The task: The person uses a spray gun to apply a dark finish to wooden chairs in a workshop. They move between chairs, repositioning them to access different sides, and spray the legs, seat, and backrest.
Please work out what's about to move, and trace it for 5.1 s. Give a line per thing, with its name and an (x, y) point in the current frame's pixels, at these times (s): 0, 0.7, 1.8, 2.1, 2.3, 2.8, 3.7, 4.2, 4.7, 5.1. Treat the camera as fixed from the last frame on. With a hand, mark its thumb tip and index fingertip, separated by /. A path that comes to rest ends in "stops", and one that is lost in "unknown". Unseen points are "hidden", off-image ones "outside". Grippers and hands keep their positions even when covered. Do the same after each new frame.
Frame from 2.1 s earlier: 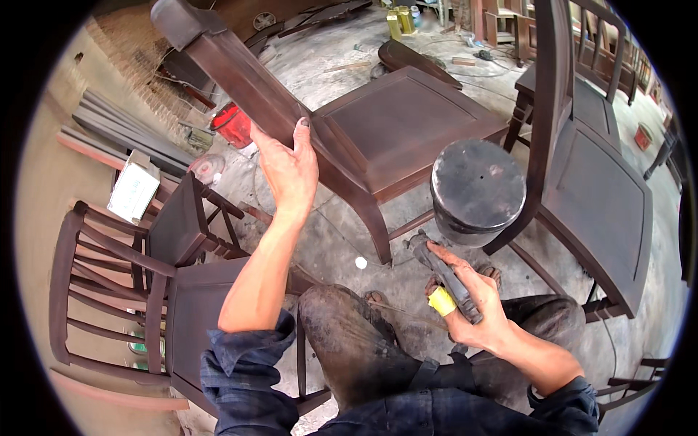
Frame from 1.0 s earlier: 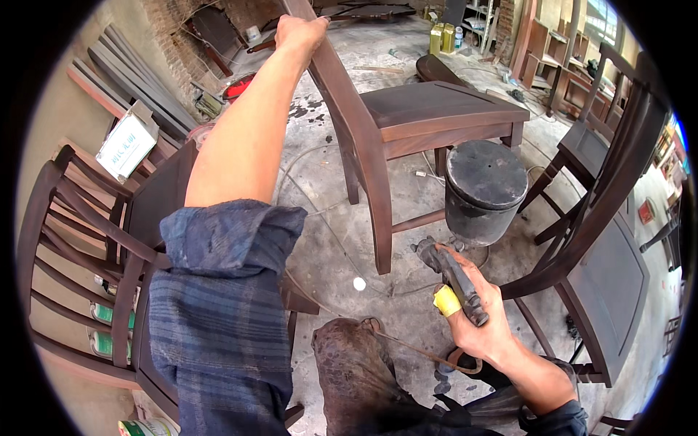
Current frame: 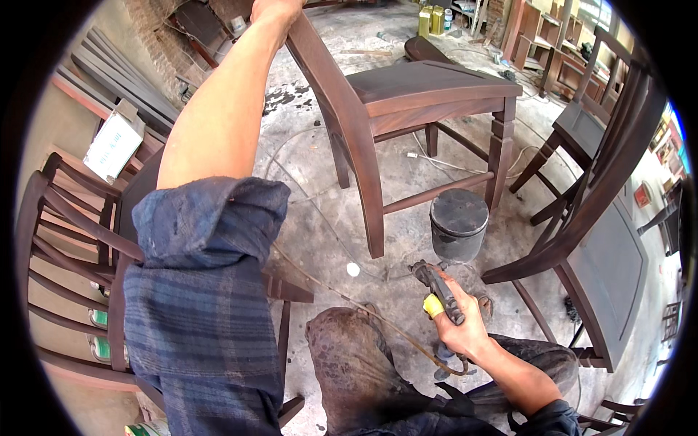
spray gun with black paint cup and hose: (447, 262) (452, 248) (445, 266) (462, 275) (480, 260) (525, 215) (511, 217) (517, 196) (497, 192) (490, 187)
left hand: outside/(279, 2) outside/(287, 4) outside/(283, 5) outside/(278, 6) outside/(272, 3) outside/(267, 4) (289, 5)/(271, 8) stops
right hand: (432, 307)/(431, 275) (431, 296)/(433, 258) (431, 309)/(431, 275) (442, 314)/(446, 283) (457, 295)/(463, 266) (506, 242)/(511, 221) (492, 248)/(495, 224) (482, 241)/(487, 205) (461, 242)/(467, 202) (462, 234)/(464, 196)

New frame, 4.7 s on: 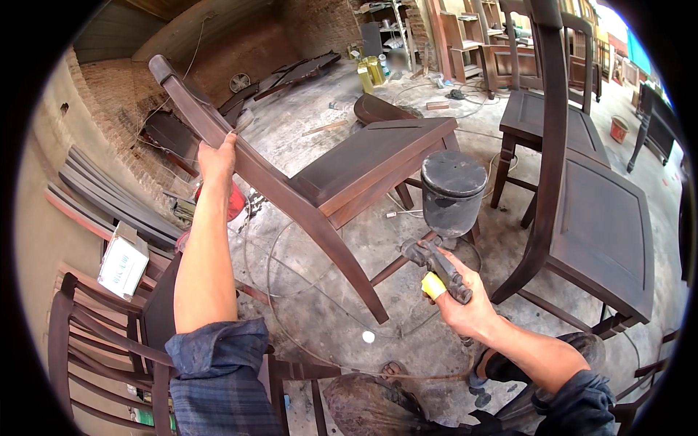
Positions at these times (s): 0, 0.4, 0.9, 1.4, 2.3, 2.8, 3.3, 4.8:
spray gun with black paint cup and hose: (447, 234) (437, 234) (479, 211) (486, 202) (505, 158) (503, 157) (466, 190) (411, 222)
right hand: (428, 291)/(423, 255) (425, 285)/(417, 251) (463, 256)/(459, 224) (472, 245)/(469, 216) (492, 190)/(489, 169) (486, 190)/(482, 170) (456, 241)/(447, 208) (406, 280)/(393, 242)

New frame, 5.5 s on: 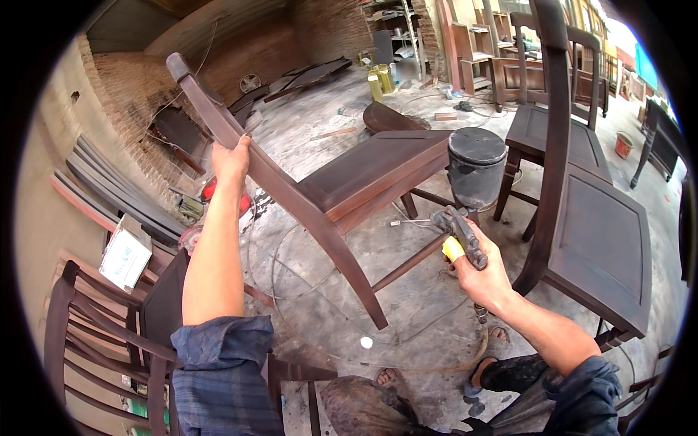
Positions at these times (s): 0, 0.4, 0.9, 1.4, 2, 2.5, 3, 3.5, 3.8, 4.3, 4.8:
dark wooden slat-back chair: (344, 194) (341, 193) (347, 188) (344, 188) (344, 185) (342, 187) (343, 186) (340, 188) (350, 199) (328, 206) (315, 209)
spray gun with black paint cup and hose: (469, 207) (420, 234) (499, 182) (511, 176) (503, 214) (500, 223) (501, 275) (505, 228) (504, 252) (527, 316) (548, 304)
left hand: (247, 133)/(230, 135) (246, 134)/(231, 134) (242, 135)/(227, 137) (238, 134)/(225, 136) (236, 131)/(224, 134) (229, 130)/(219, 132) (229, 126)/(220, 131) (226, 131)/(217, 136) (231, 140)/(222, 141) (219, 140)/(212, 138) (190, 152)/(187, 150)
right hand: (452, 258)/(445, 224) (408, 286)/(401, 252) (479, 217)/(475, 195) (493, 206)/(491, 190) (486, 244)/(488, 221) (484, 251)/(489, 225) (486, 299)/(493, 280) (487, 258)/(491, 233) (493, 286)/(494, 258) (506, 351)/(508, 326) (523, 345)/(528, 315)

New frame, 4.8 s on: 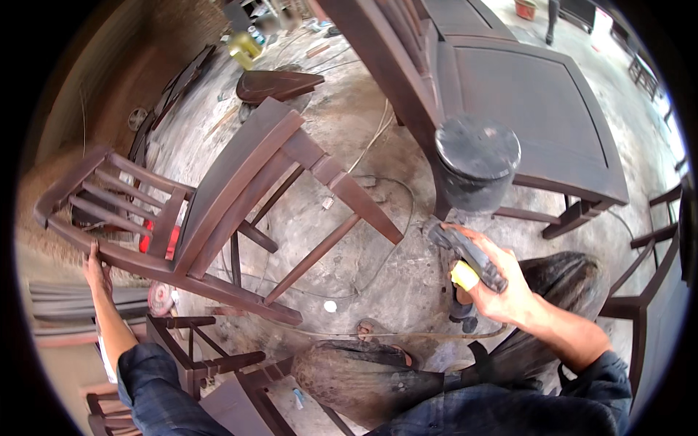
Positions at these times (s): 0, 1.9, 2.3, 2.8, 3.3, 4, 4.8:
dark wooden slat-back chair: (218, 213) (210, 221) (203, 232) (207, 226) (207, 227) (212, 226) (211, 221)
spray gun with black paint cup and hose: (471, 213) (448, 204) (301, 265) (285, 283) (291, 288) (332, 314) (296, 295)
left hand: (93, 243)/(93, 241) (99, 231)/(97, 232) (99, 229)/(97, 231) (96, 228)/(94, 231) (97, 227)/(96, 229) (96, 227)/(96, 229) (105, 215)/(100, 220)
right hand: (457, 275)/(449, 236) (432, 279)/(417, 237) (320, 329)/(301, 309) (310, 332)/(280, 307) (317, 333)/(288, 310) (356, 344)/(337, 332) (324, 344)/(290, 320)

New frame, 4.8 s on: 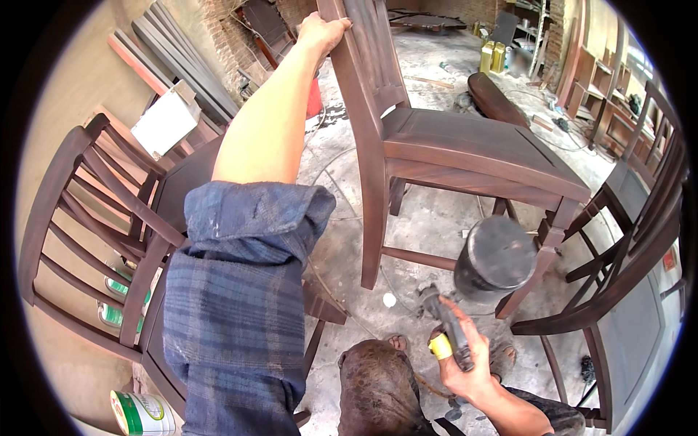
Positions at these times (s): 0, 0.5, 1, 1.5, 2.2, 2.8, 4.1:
dark wooden slat-back chair: (420, 147) (420, 143) (415, 145) (407, 143) (405, 143) (413, 141) (407, 184)
spray gun with black paint cup and hose: (471, 294) (543, 283) (518, 291) (469, 255) (486, 272) (602, 331) (582, 267)
left hand: (350, 20)/(331, 17) (346, 19)/(327, 14) (336, 16)/(322, 15) (336, 17)/(323, 18) (333, 13)/(319, 15) (326, 18)/(318, 17) (298, 124)/(278, 101)
right hand: (437, 348)/(443, 306) (485, 334)/(504, 295) (469, 336)/(488, 296) (446, 306)/(452, 263) (454, 314)/(463, 285) (559, 358)/(578, 330) (521, 353)/(538, 314)

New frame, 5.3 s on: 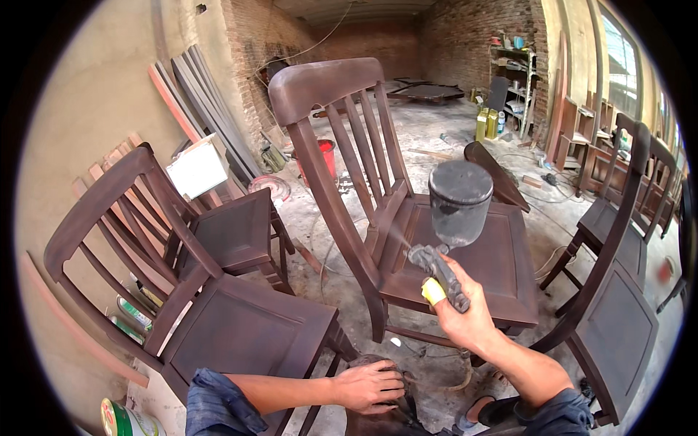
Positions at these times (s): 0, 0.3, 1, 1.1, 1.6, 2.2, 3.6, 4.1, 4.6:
spray gun with black paint cup and hose: (449, 242) (456, 209) (452, 204) (450, 214) (442, 145) (441, 132) (444, 157) (449, 116) (446, 162)
right hand: (435, 297)/(429, 258) (432, 265)/(433, 223) (431, 261)/(428, 226) (432, 266)/(428, 233) (418, 192)/(408, 171) (421, 174)/(413, 153) (432, 180)/(430, 180) (434, 142)/(429, 133) (432, 184)/(431, 176)

